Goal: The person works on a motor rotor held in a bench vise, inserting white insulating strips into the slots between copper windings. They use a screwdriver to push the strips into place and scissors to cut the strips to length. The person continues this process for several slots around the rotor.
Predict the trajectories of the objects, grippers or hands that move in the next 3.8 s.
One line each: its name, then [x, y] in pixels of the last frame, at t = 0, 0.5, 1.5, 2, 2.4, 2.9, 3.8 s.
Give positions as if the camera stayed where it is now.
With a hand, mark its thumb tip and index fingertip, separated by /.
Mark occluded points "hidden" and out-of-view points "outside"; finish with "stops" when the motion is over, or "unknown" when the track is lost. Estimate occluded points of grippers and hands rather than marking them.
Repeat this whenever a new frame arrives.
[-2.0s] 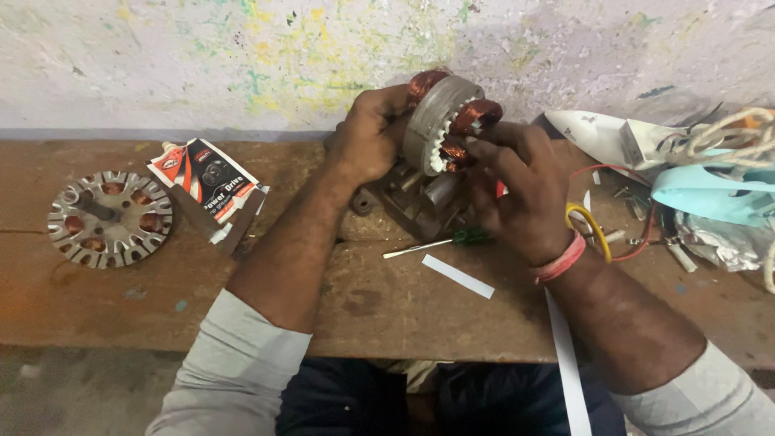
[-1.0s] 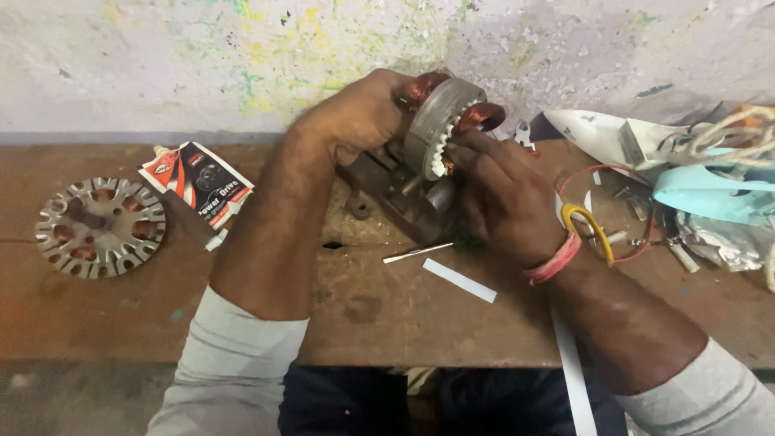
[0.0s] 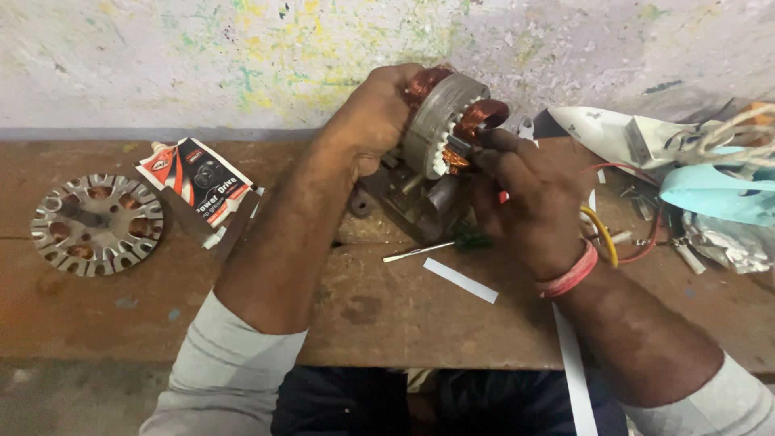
left hand: [438, 108]/[452, 96] [438, 104]/[446, 92] [440, 95]/[450, 90] [419, 137]/[443, 96] [443, 134]/[459, 97] [443, 99]/[457, 83] [448, 119]/[453, 79]
right hand: [482, 178]/[479, 156] [484, 174]/[476, 158] [482, 183]/[471, 137] [479, 178]/[471, 155] [479, 179]/[482, 159] [475, 197]/[463, 150] [481, 185]/[477, 148]

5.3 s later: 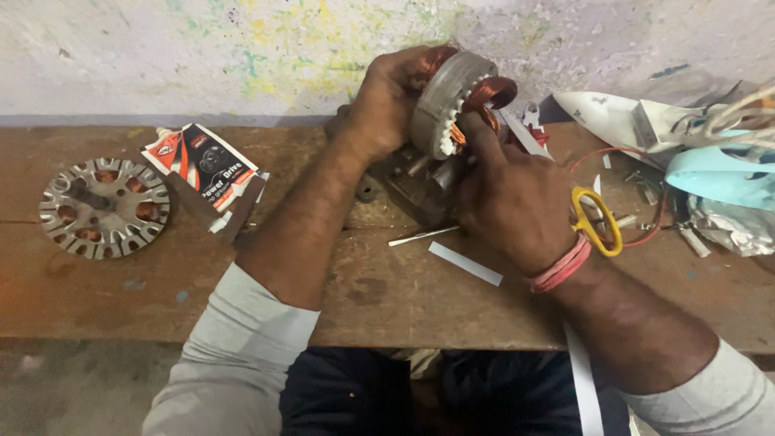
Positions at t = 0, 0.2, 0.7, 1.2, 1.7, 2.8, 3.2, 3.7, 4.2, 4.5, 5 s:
left hand: [437, 66]/[461, 55] [456, 103]/[462, 69] [450, 101]/[458, 73] [451, 106]/[454, 74] [449, 107]/[455, 67] [442, 112]/[456, 66] [450, 117]/[457, 68] [436, 89]/[452, 67] [434, 68]/[458, 69] [446, 85]/[460, 73] [451, 89]/[464, 71]
right hand: [477, 168]/[468, 116] [478, 169]/[475, 121] [522, 130]/[535, 95] [466, 115]/[478, 69] [478, 130]/[483, 60] [475, 128]/[485, 62] [483, 128]/[486, 62] [480, 132]/[482, 68] [488, 133]/[483, 68] [484, 139]/[482, 71] [484, 128]/[497, 129]

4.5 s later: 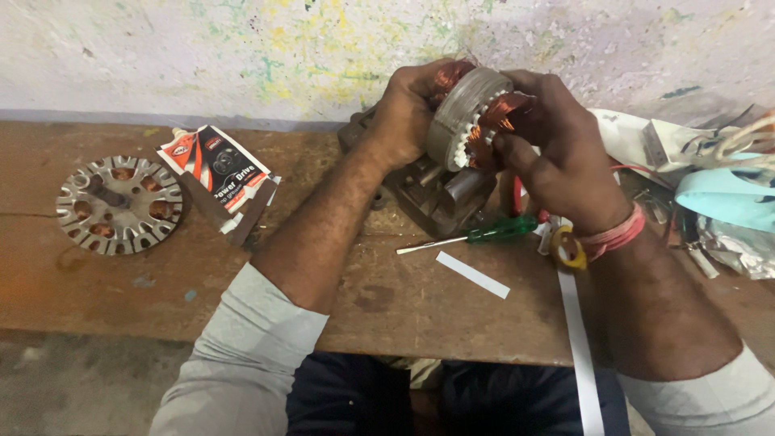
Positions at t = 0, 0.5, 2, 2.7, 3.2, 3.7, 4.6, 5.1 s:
left hand: [466, 92]/[480, 80] [471, 95]/[485, 78] [474, 108]/[484, 84] [458, 77]/[481, 73] [477, 108]/[480, 85] [462, 99]/[473, 80] [469, 94]/[483, 77] [467, 93]/[482, 88]
right hand: [504, 147]/[506, 79] [504, 136]/[517, 138] [508, 139]/[522, 138] [509, 132]/[521, 134] [511, 138]/[519, 131] [504, 129]/[503, 131] [498, 134]/[500, 134] [494, 137]/[508, 140]

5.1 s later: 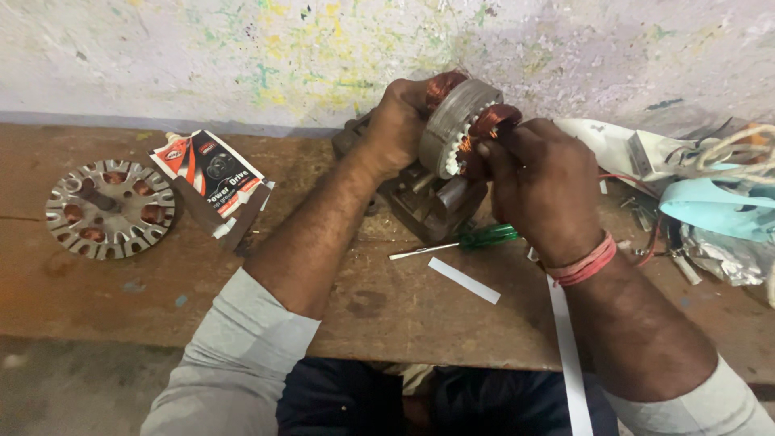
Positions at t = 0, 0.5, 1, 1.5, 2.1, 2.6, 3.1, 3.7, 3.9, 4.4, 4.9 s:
left hand: [459, 105]/[474, 100] [452, 88]/[472, 88] [472, 115]/[479, 85] [462, 132]/[478, 94] [468, 130]/[478, 103] [466, 132]/[474, 99] [467, 128]/[475, 103] [458, 124]/[471, 108] [452, 120]/[471, 104] [466, 134]/[477, 101] [466, 131]/[477, 101]
right hand: [486, 148]/[500, 151] [507, 139]/[511, 145] [502, 196]/[485, 152] [492, 193]/[481, 137] [496, 184]/[478, 137] [499, 178]/[484, 139] [501, 177]/[490, 143] [495, 188]/[485, 136] [497, 184]/[488, 137] [486, 199]/[480, 134] [495, 178]/[496, 146]

